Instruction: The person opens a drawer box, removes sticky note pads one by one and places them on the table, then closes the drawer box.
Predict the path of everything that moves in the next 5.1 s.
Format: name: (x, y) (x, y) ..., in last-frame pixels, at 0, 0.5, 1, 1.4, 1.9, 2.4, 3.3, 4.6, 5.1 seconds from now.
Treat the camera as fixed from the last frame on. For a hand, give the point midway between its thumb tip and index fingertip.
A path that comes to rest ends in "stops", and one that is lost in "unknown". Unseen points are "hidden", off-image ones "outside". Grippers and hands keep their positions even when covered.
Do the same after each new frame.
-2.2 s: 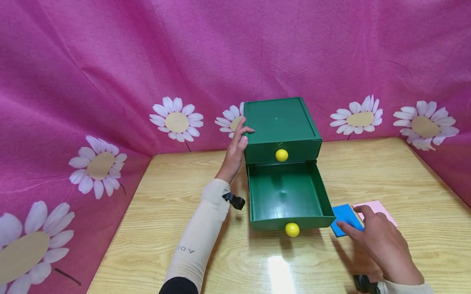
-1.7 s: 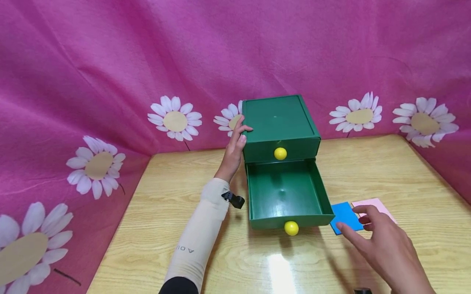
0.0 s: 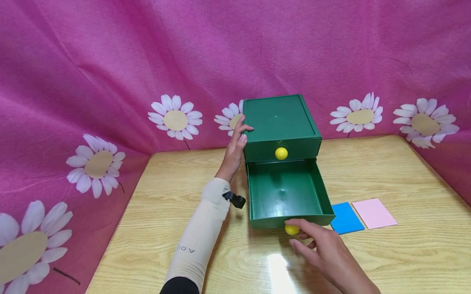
green drawer with yellow knob: (288, 198) (288, 198) (288, 199) (287, 197) (287, 195) (286, 188) (284, 182) (282, 176) (281, 174)
right hand: (288, 231) (288, 229) (288, 228) (288, 226) (287, 220) (285, 208) (283, 195) (281, 183) (280, 177)

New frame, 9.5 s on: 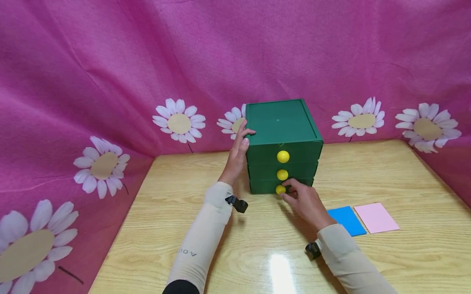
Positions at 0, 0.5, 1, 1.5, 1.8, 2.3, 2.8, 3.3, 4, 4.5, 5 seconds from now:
green drawer with yellow knob: (280, 187) (281, 188) (281, 188) (281, 189) (281, 190) (282, 192) (282, 193) (283, 195) (284, 197) stops
right hand: (282, 188) (279, 188) (280, 188) (280, 189) (280, 191) (280, 196) (282, 199) (282, 202) (284, 206) (284, 210) (285, 214)

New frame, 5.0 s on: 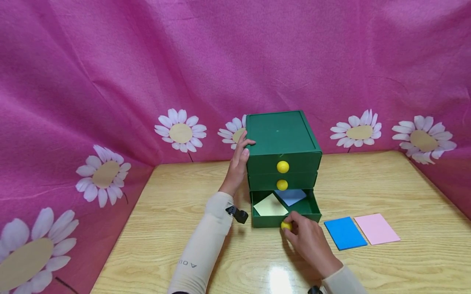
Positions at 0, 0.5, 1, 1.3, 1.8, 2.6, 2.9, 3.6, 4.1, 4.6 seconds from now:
right hand: (285, 223) (286, 227) (287, 231) (286, 235) (287, 239) (288, 237) (289, 235) (286, 222) (279, 214) (276, 212)

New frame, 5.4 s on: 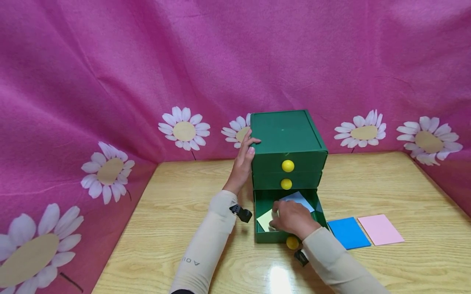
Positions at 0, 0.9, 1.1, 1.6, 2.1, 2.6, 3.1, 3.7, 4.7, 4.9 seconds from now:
pale yellow sticky note pad: (272, 220) (269, 221) (269, 220) (269, 221) (269, 221) (269, 216) (269, 212) (271, 210) (284, 206) (289, 205)
right hand: (274, 216) (269, 214) (269, 214) (269, 213) (269, 212) (268, 212) (269, 210) (272, 208) (284, 204) (290, 203)

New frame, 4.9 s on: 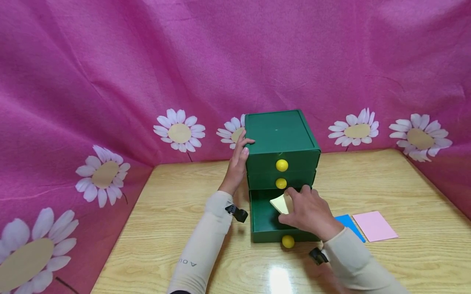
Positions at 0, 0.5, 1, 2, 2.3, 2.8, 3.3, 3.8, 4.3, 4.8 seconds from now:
pale yellow sticky note pad: (283, 204) (299, 203) (312, 202) (349, 205) (364, 208) (379, 208) (389, 209) (398, 212) stops
right hand: (285, 202) (300, 201) (312, 201) (346, 205) (358, 206) (373, 207) (384, 207) (394, 212) (396, 214) (395, 217)

